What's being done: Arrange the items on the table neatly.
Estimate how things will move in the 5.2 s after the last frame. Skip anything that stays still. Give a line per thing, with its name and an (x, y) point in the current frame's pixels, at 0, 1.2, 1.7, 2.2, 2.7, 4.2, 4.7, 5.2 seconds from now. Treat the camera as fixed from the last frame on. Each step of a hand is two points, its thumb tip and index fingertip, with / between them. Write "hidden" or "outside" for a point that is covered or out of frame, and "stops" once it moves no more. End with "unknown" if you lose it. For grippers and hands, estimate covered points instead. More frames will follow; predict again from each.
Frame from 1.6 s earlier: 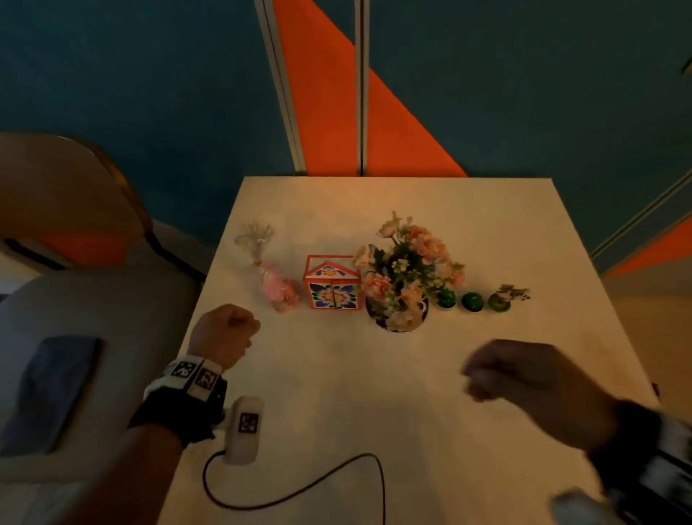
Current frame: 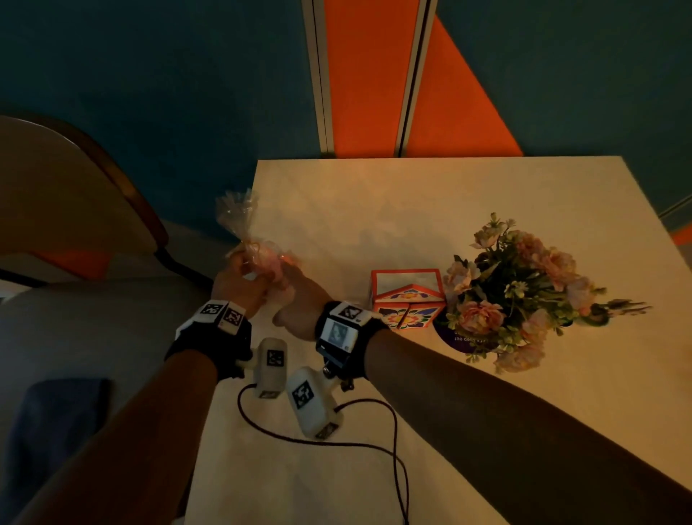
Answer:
house-shaped floral box: (408, 301) (397, 302) (343, 268) (333, 254) stops
pot of pink flowers: (516, 293) (516, 293) (516, 293) (516, 293) (516, 293) (491, 279) (433, 241) (429, 239)
left hand: (278, 270)/(259, 259) (381, 359)/(374, 298) (333, 317)/(320, 268) (327, 290)/(311, 257) (324, 295)/(309, 258) (446, 316)/(435, 287) unknown
right hand: (276, 310)/(281, 262) (387, 368)/(407, 311) (351, 327)/(360, 273) (340, 315)/(350, 263) (347, 311)/(357, 260) (492, 318)/(486, 277) (440, 287)/(446, 242) (434, 284)/(448, 240)

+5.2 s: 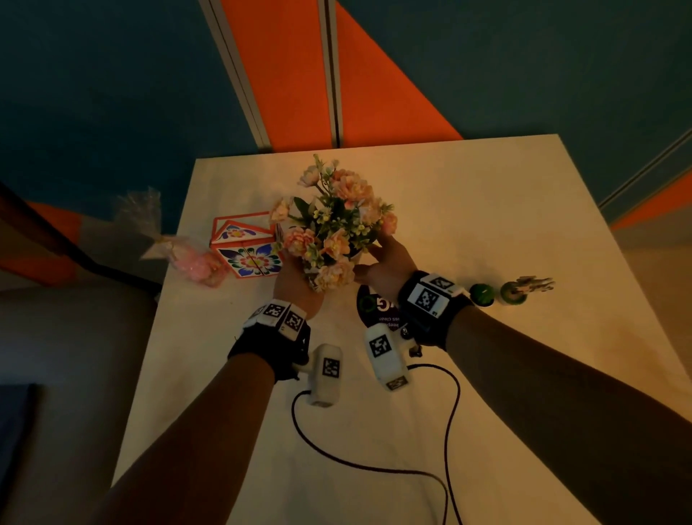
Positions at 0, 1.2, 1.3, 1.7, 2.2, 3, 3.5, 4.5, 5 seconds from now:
small spiky green succulent: hidden (437, 284) (418, 267) (396, 257) (388, 259) stops
small round green succulent: (482, 294) hidden hidden hidden hidden (412, 262) (419, 263) stops
tiny plant with figurine: (517, 290) (517, 290) (517, 290) (517, 290) (517, 290) (517, 290) (517, 290) (472, 268) (451, 257)
left hand: (321, 265)/(302, 237) (435, 289)/(440, 267) (413, 274)/(417, 252) (389, 271)/(393, 245) (410, 293)/(410, 257) (387, 407)/(385, 388) unknown
right hand: (349, 271)/(368, 228) (476, 323)/(458, 280) (478, 321)/(453, 277) (480, 315)/(461, 289) (458, 298)/(451, 284) (420, 276)/(410, 244) unknown

